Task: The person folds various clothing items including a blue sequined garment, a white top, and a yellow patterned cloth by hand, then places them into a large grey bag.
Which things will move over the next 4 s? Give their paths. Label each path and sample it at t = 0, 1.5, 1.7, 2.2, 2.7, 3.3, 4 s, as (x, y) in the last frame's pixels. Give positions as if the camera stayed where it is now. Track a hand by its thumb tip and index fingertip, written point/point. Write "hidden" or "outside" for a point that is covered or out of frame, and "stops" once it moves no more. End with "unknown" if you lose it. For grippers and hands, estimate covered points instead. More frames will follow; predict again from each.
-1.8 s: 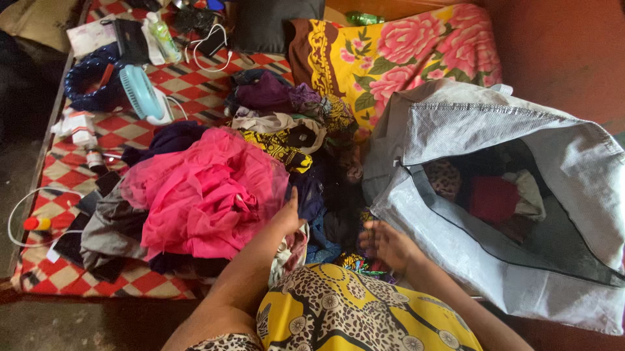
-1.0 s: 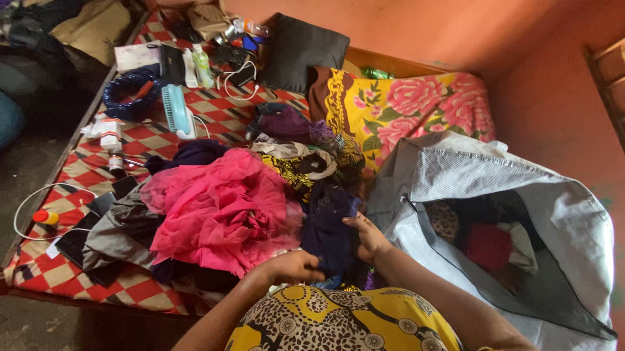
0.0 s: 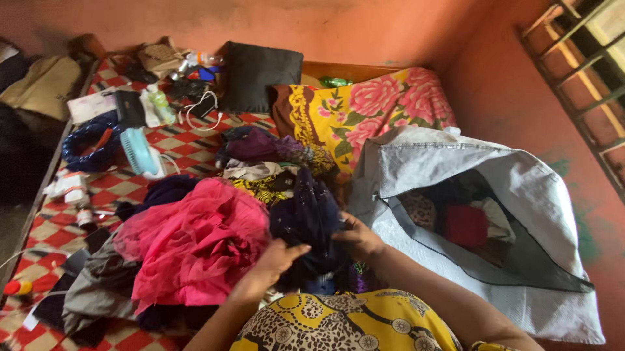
navy blue sequined garment: (311, 226) (297, 225) (281, 216) (324, 215) (321, 210) (337, 213) (323, 231)
left hand: (305, 245)/(305, 238) (216, 224)/(196, 222) (193, 233)/(165, 231) (351, 235)/(340, 212) (332, 246)/(326, 217) (287, 301)/(297, 273) (326, 251)/(330, 239)
right hand: (334, 239)/(325, 216) (373, 217)/(367, 200) (384, 171)/(378, 167) (359, 212)/(344, 197) (345, 248)/(329, 229) (383, 173)/(359, 161) (363, 220)/(339, 231)

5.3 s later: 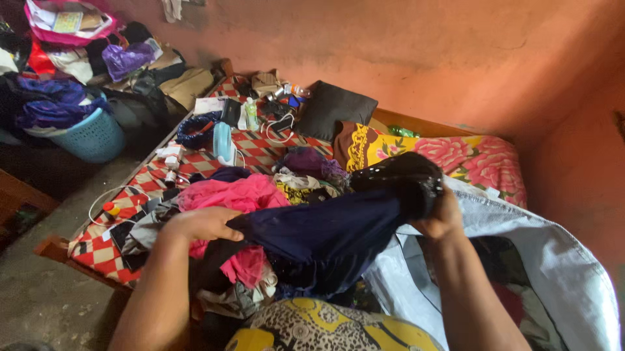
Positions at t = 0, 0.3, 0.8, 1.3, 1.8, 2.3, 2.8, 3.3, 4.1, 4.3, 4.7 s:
navy blue sequined garment: (327, 229) (319, 228) (324, 241) (303, 250) (302, 228) (298, 244) (294, 245) (292, 264) (290, 219) (284, 235) (277, 230)
left hand: (236, 241)/(242, 221) (281, 201)/(295, 176) (300, 268)/(308, 265) (287, 235)/(292, 234) (235, 211)/(241, 199) (285, 230)/(292, 215) (251, 212)/(252, 197) (226, 236)/(233, 210) (214, 226)/(220, 213) (215, 265)/(225, 258) (196, 250)/(195, 238)
right hand: (431, 173)/(407, 164) (346, 231)/(337, 221) (342, 206)/(331, 205) (325, 245)/(326, 241) (375, 216)/(362, 213) (337, 272)/(334, 266) (348, 233)/(344, 232) (378, 268)/(356, 226) (368, 246)/(370, 238) (361, 273)/(365, 265) (380, 266)/(383, 258)

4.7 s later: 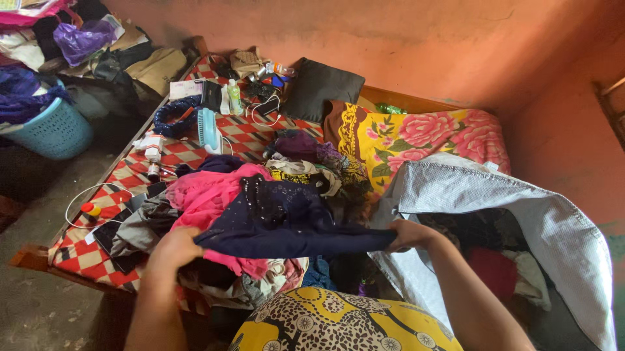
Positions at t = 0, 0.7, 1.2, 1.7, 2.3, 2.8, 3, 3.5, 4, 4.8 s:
navy blue sequined garment: (283, 224) (308, 188) (312, 193) (307, 200) (284, 222) (277, 240) (268, 225) (275, 211) (270, 206) (268, 198)
left hand: (199, 253)/(196, 239) (200, 138)/(198, 133) (177, 133)/(175, 129) (191, 127)/(191, 127) (172, 231)/(171, 228) (197, 257)/(202, 251) (195, 206)/(194, 203) (250, 247)/(242, 230) (249, 229)/(254, 224) (267, 224)/(269, 216)
right hand: (391, 252)/(393, 244) (422, 174)/(419, 167) (465, 156)/(472, 142) (437, 133)/(428, 138) (391, 230)/(390, 233) (369, 255)/(370, 253) (365, 208)/(365, 205) (332, 252)/(340, 240) (282, 251)/(285, 212) (292, 186)/(286, 187)

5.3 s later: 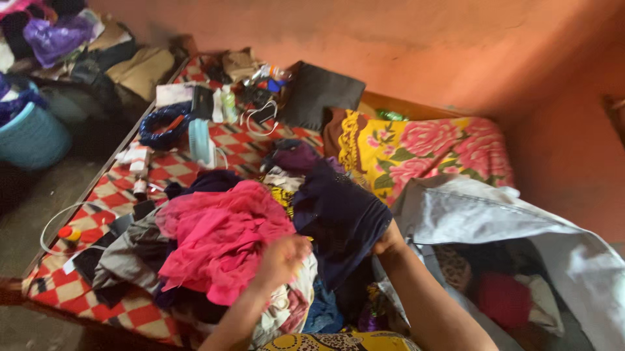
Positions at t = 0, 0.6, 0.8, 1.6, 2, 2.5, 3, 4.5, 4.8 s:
navy blue sequined garment: (337, 219) (371, 269) (374, 273) (350, 268) (329, 251) (361, 253) (382, 268) (383, 283) (394, 278)
left hand: (306, 254)/(304, 256) (328, 222)/(332, 222) (329, 227)/(330, 221) (330, 268)/(348, 256) (312, 271)/(331, 249) (351, 281)/(338, 250) (386, 276)/(377, 230) (427, 329)/(429, 276) (406, 307)/(393, 251)
right hand: (363, 203)/(347, 195) (412, 241)/(390, 226) (409, 247)/(387, 233) (382, 260)/(359, 250) (398, 266)/(382, 252) (402, 268)/(372, 266) (396, 275)/(373, 269) (396, 267)/(371, 259) (415, 272)/(385, 270)

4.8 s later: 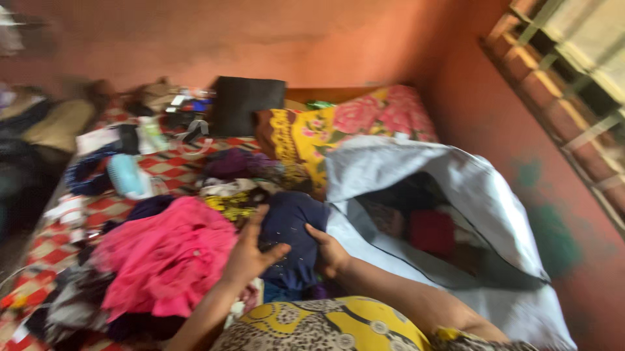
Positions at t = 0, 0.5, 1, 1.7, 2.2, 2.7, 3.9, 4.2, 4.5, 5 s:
navy blue sequined garment: (293, 236) (326, 235) (401, 241) (424, 243) hidden hidden hidden hidden hidden hidden
white top: (242, 300) (242, 300) (242, 300) (242, 300) (242, 300) (242, 300) (239, 288) (239, 314) (215, 305) (212, 308)
large grey zip bag: (435, 229) (435, 229) (435, 229) (438, 214) (423, 220) (411, 224) (429, 205) stops
left hand: (290, 253)/(269, 210) (306, 239)/(304, 227) (379, 233)/(376, 224) (483, 135)/(482, 139) (485, 159)/(496, 146) (455, 193)/(466, 180) (235, 300)/(232, 287) (221, 317)/(223, 305) (200, 294)/(204, 287) (202, 298)/(207, 293)
right hand: (306, 224)/(287, 232) (348, 227)/(338, 228) (420, 238)/(407, 240) (448, 237)/(433, 239) (455, 186)/(449, 185) (428, 221)/(423, 222) (456, 176)/(433, 133) (374, 198)/(357, 147) (248, 230)/(232, 177) (166, 249)/(160, 239)

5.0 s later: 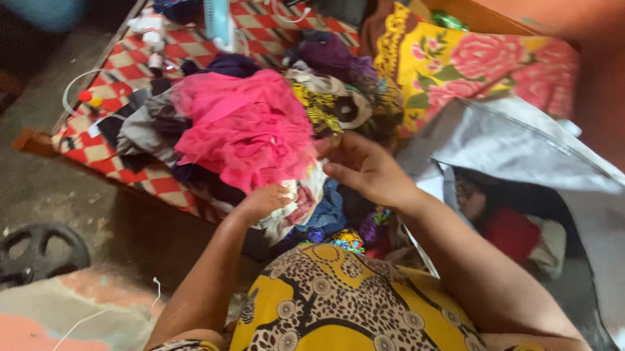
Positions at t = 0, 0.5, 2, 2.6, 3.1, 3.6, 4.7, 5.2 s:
white top: (286, 207) (278, 207) (354, 192) (349, 184) (434, 141) (422, 185) (376, 192) (372, 185)
left hand: (289, 200)/(291, 195) (273, 214)/(270, 207) (373, 171)/(372, 155) (318, 180)/(309, 162) (411, 216)/(429, 179) (340, 234)/(355, 213) (353, 169)/(352, 130) (337, 179)/(350, 191)
right hand: (330, 170)/(320, 152) (296, 217)/(288, 205) (422, 208)/(434, 179) (447, 182)/(451, 160) (561, 166)/(522, 142) (449, 165)/(419, 146) (453, 181)/(436, 160) (458, 181)/(435, 162)

